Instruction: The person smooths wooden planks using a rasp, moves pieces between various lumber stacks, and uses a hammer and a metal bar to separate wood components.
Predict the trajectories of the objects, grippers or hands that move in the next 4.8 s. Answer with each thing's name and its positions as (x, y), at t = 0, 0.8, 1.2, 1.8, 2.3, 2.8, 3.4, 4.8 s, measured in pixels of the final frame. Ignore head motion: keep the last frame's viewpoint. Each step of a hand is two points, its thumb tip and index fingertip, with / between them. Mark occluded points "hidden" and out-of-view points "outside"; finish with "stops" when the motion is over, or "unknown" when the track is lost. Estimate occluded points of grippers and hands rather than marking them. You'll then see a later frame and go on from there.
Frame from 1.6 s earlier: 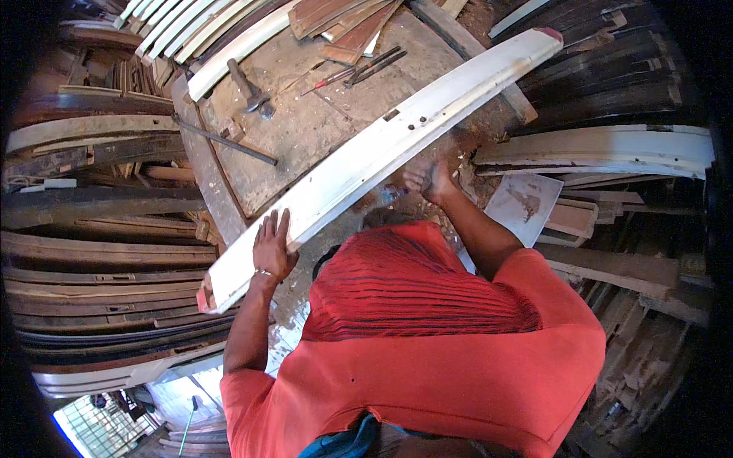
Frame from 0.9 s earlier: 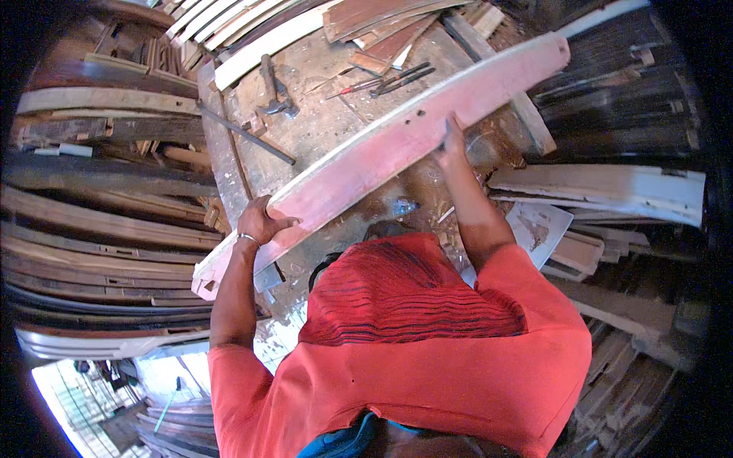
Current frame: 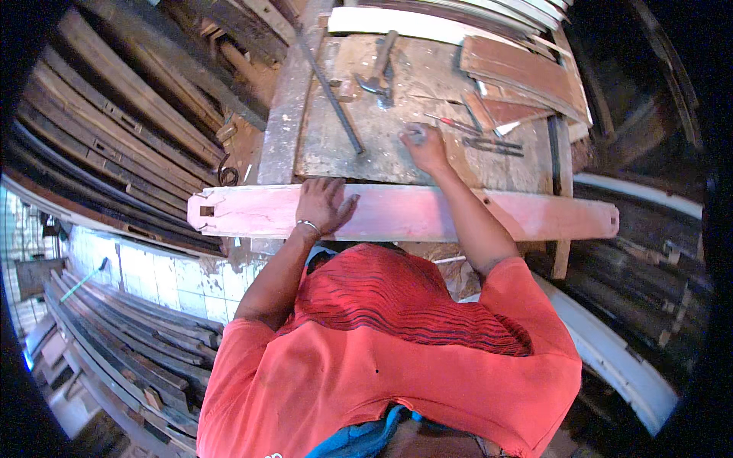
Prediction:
long white and pink plank: (401, 213) (334, 207) stops
long metal pry bar: (330, 94) (330, 94) (324, 84) (328, 70) (289, 196) (271, 209) (294, 196) (299, 232)
small wooden block: (342, 88) (291, 159) (256, 213) (229, 231) (220, 230) (232, 231) stops
left hand: (355, 200)/(341, 181) (291, 171)/(285, 163) (260, 202)/(265, 202) (236, 237)/(221, 245) (241, 237)/(226, 242) (246, 233)/(235, 235) (244, 237)/(230, 238) (238, 247)/(244, 247)
right hand: (402, 134)/(412, 126) (317, 157)/(316, 131) (334, 144)/(347, 121) (361, 114)/(367, 124) (375, 213)/(372, 189) (328, 237)/(318, 209) (362, 233)/(368, 204) (352, 282)/(376, 273)

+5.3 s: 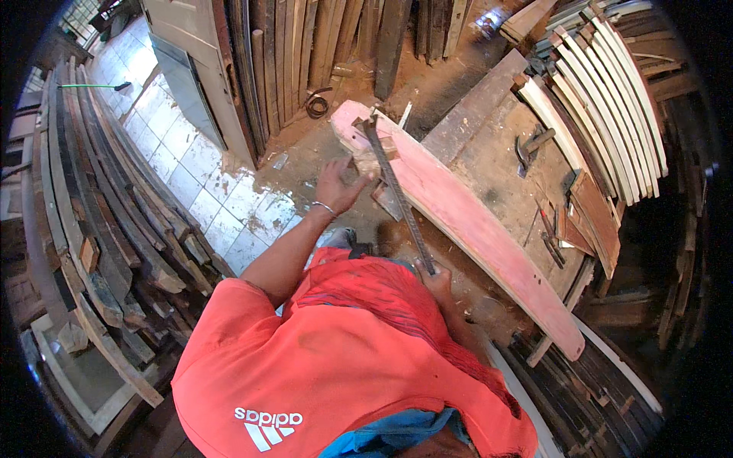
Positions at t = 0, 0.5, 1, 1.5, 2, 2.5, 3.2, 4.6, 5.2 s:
long metal pry bar: (399, 197) (423, 212) (452, 175) (447, 162) (426, 176) (418, 184) (418, 185) (408, 183) (436, 209)
small wooden block: (373, 157) (390, 143) (380, 149) (371, 141) (372, 142) (370, 141) (376, 142) (372, 136) (381, 141)
left hand: (370, 178)/(356, 161) (369, 135)/(375, 123) (388, 167)/(371, 136) (382, 158)/(360, 129) (380, 162)/(361, 134) (377, 159)/(360, 127) (372, 159)/(365, 131) (366, 156)/(363, 126) (398, 95)/(406, 89)
right hand: (418, 264)/(422, 267) (459, 280)/(465, 287) (511, 236)/(522, 226) (511, 220)/(518, 204) (467, 244)/(480, 208) (455, 256)/(464, 248) (448, 264)/(459, 275) (425, 253)/(431, 257) (460, 280)/(466, 284)

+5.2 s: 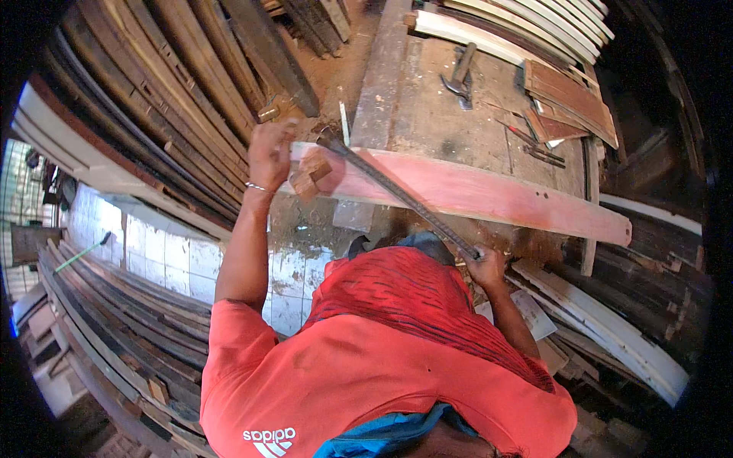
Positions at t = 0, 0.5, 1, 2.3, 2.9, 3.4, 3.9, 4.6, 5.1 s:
long white and pink plank: (458, 190) (458, 190) (458, 190) (458, 190) (458, 190) (458, 190) (514, 205) (532, 208) (519, 231)
long metal pry bar: (403, 197) (427, 93) (439, 97) stops
small wooden block: (308, 176) (308, 176) (308, 176) (377, 233) (441, 264) (448, 136) (469, 103) stops
bent nail: (293, 124) (381, 155) (409, 176) hidden hidden hidden hidden hidden hidden
left hand: (288, 134)/(292, 124) (380, 161)/(387, 156) (418, 179)/(412, 162) (369, 242)/(376, 213) (438, 270)/(430, 246) (449, 125)/(446, 127) (471, 183)/(470, 170) (457, 188)/(469, 164) (445, 225)/(459, 200)
right hand: (461, 251)/(471, 250) (466, 140)/(473, 144) (408, 193)/(394, 194) (440, 381)/(442, 383) (414, 363)/(414, 366) (461, 342)/(461, 340) (458, 313)/(460, 312) (568, 228)/(551, 227) (543, 244)/(532, 240)

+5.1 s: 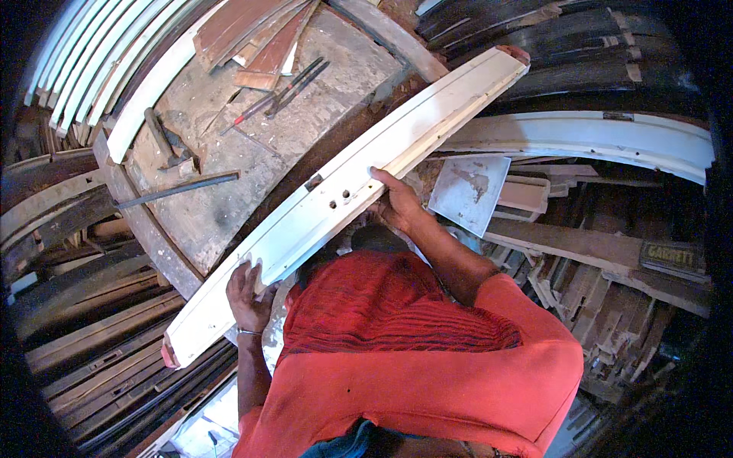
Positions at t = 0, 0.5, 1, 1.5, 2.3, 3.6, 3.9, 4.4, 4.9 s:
long white and pink plank: (338, 195) (348, 164) (284, 190) (245, 227) (229, 252) (317, 167) (339, 145) (346, 133) (339, 142)
dark flat rasp: hidden hidden hidden hidden (181, 101) (457, 94) (366, 153) (516, 44) (486, 67)
left hand: (275, 287)/(257, 265) (246, 277)/(231, 247) (250, 252)/(228, 237) (239, 233)/(225, 225) (235, 234)/(224, 226) (212, 232)/(205, 223) (210, 233)/(199, 231) (195, 252)/(180, 262) (204, 256)/(192, 258)
right hand: (374, 172)/(366, 172) (352, 158)/(348, 165) (306, 168)/(315, 176) (202, 169)/(209, 161) (188, 110)/(202, 94) (451, 123)/(458, 108) (402, 166)/(410, 156) (519, 50)/(521, 55) (496, 67)/(484, 85)

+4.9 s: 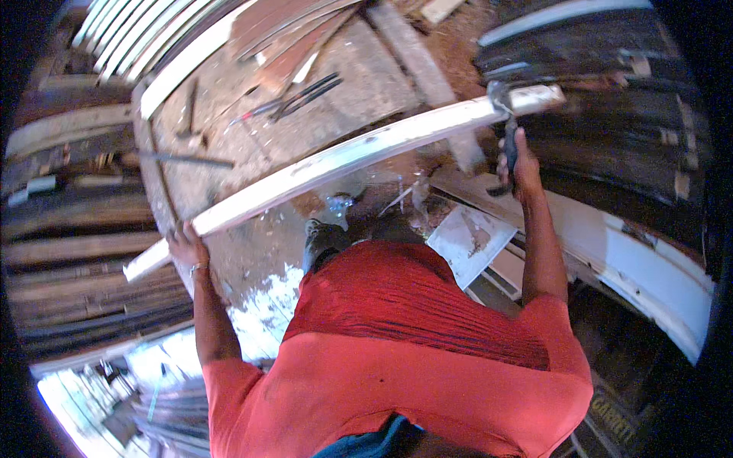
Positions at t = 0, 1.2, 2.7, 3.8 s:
long white and pink plank: (338, 160) (185, 239) (274, 223) (205, 267)
dark flat rasp: (506, 128) (144, 274) (392, 197) (197, 286)
left hand: (187, 225)/(179, 222) (191, 330)/(183, 328) (231, 270)/(215, 248) (195, 319)/(192, 315)
right hand: (517, 132)/(499, 147) (143, 291)/(148, 286) (399, 192)/(401, 188) (204, 303)/(194, 287)

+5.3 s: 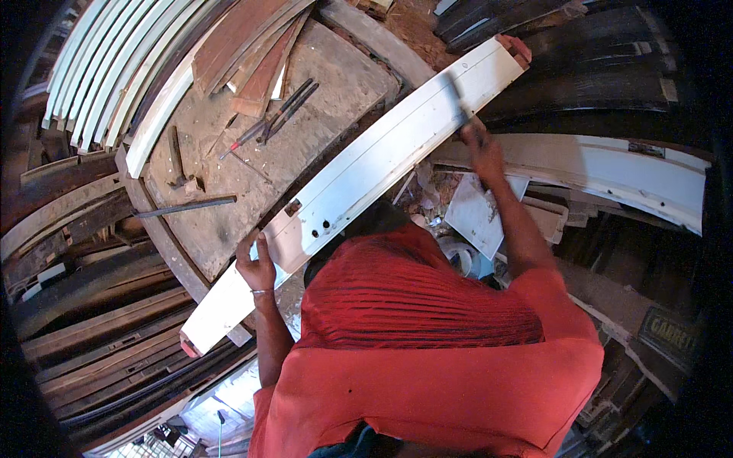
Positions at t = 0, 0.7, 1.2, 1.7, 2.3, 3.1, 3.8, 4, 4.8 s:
long white and pink plank: (349, 183) (344, 186) (348, 179) (309, 231) (200, 216) (70, 215) (115, 271) stops
dark flat rasp: (460, 105) (333, 83) (327, 86) stops
left hand: (262, 236)/(257, 232) (281, 223)/(274, 214) (286, 237)/(264, 235) (270, 290)/(252, 281) (184, 320)/(166, 318) (285, 350)/(291, 349) (248, 347)/(255, 344) (239, 333)/(247, 333) (195, 309)/(199, 298)
right hand: (465, 129)/(468, 127) (350, 106)/(378, 82) (440, 139)/(412, 133) (443, 131)/(398, 117) (145, 213)/(143, 192) (70, 276)/(72, 266) (145, 273)/(159, 274) (208, 264)/(218, 266) (446, 270)/(454, 265)

